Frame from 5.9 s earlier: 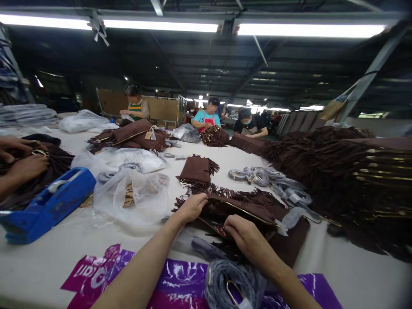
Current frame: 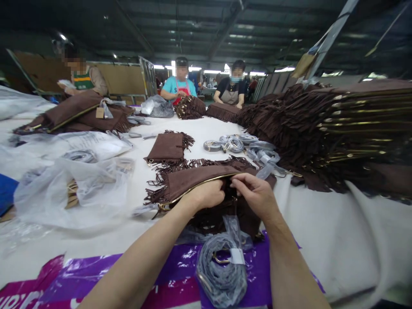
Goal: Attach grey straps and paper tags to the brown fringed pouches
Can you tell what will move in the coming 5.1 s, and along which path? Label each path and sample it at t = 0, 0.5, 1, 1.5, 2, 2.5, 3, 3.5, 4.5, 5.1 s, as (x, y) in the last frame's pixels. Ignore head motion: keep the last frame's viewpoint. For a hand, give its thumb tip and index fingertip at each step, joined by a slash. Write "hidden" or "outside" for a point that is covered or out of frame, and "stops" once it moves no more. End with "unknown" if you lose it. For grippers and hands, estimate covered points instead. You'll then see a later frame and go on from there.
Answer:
brown fringed pouch with gold zipper: (203, 183) (198, 186) (194, 182) (194, 182) (194, 182) (194, 182) (194, 182) (194, 182) (200, 187) (198, 188)
coiled grey strap: (221, 270) (221, 270) (221, 270) (221, 270) (221, 270) (221, 270) (221, 270) (221, 270) (213, 267) hidden
right hand: (233, 181)/(230, 182) (248, 174)/(243, 176) (258, 170)/(241, 172) (234, 179)/(227, 174) (232, 182)/(230, 182) (230, 182)/(227, 184) (225, 187)/(223, 189) (222, 189)/(221, 193) (228, 273)/(219, 267) (198, 205)/(189, 202)

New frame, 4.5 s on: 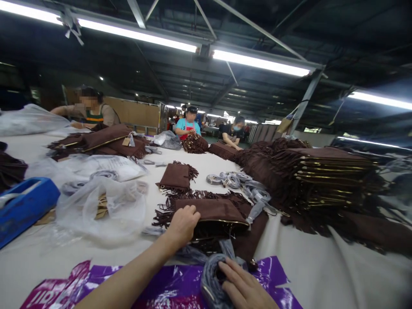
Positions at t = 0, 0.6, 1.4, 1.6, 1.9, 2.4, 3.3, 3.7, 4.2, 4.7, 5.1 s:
brown fringed pouch with gold zipper: (209, 212) (207, 212) (207, 217) (206, 217) (208, 218) (206, 217) (202, 215) (197, 212) (194, 222) (188, 214) (188, 214)
left hand: (195, 222)/(198, 220) (199, 221)/(202, 223) (159, 241)/(168, 239) (162, 238)/(166, 238) (169, 227)/(167, 233) (177, 234)/(172, 244) (208, 222)/(210, 221) (198, 215)/(203, 215) (180, 238)/(191, 225) (88, 223)/(99, 220) (87, 232)/(100, 224)
right hand: (229, 296)/(222, 289) (204, 229)/(196, 227) (167, 255)/(165, 250) (163, 246)/(165, 244) (167, 247)/(170, 242) (182, 227)/(180, 234) (257, 223)/(256, 220) (277, 250)/(272, 250) unknown

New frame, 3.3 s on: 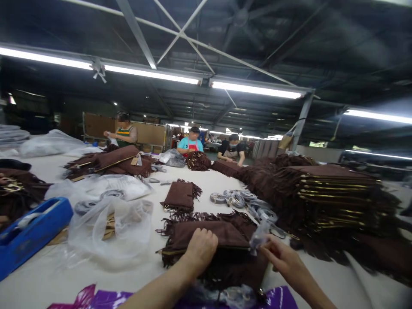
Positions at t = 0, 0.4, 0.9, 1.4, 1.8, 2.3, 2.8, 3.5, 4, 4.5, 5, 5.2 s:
brown fringed pouch with gold zipper: (209, 238) (202, 234) (200, 245) (194, 236) stops
brown paper tag with string: hidden hidden hidden hidden (112, 234) (107, 234) (132, 260) (196, 301) outside outside outside outside
left hand: (214, 245)/(216, 244) (204, 237)/(209, 237) (186, 262)/(197, 248) (101, 242)/(110, 239) (99, 251)/(110, 243) (99, 252)/(110, 242) (130, 236)/(137, 230) (214, 253)/(216, 252) (229, 272)/(228, 270) (239, 284)/(239, 286) outside (246, 274)/(251, 277)
right hand: (264, 247)/(264, 244) (290, 281)/(286, 282) unknown

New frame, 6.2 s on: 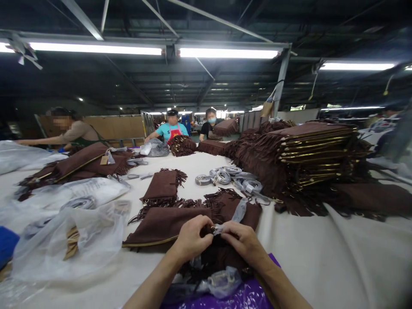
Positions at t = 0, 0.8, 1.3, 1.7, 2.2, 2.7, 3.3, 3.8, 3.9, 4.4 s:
brown paper tag with string: (274, 300) (271, 279) (270, 278) (270, 279) (269, 279) (271, 279) (271, 279) (245, 272) (242, 265) (234, 258)
left hand: (208, 236)/(215, 232) (209, 237)/(215, 231) (207, 238)/(211, 234) (206, 238)/(210, 234) (207, 238)/(210, 234) (203, 228)/(208, 231) (205, 238)/(212, 238) (202, 222)/(201, 225) (201, 219)/(200, 223) (205, 224)/(204, 223)
right hand: (223, 234)/(222, 241) (216, 235)/(214, 241) (217, 236)/(217, 245) (217, 235)/(219, 245) (216, 233)/(218, 243) (214, 235)/(218, 245) (212, 237)/(217, 247) (214, 227)/(213, 231) (211, 224)/(209, 231) (205, 226)/(206, 230)

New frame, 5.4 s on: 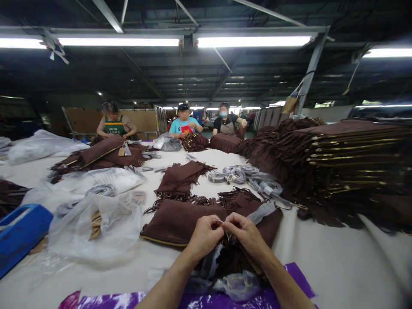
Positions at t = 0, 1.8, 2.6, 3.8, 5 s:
brown fringed pouch with gold zipper: (185, 223) (193, 226) (188, 204) (99, 145) (99, 145)
brown fringed pouch with gold zipper: (254, 220) (254, 220) (254, 220) (254, 220) (234, 218)
left hand: (223, 228)/(223, 233) (189, 216)/(197, 212) (192, 198)/(193, 201) (139, 193)/(142, 188) (207, 217)/(208, 220)
right hand: (222, 222)/(228, 229) (226, 227)/(226, 238) (259, 205)/(252, 207) (243, 217)/(243, 220) (272, 205)/(270, 210)

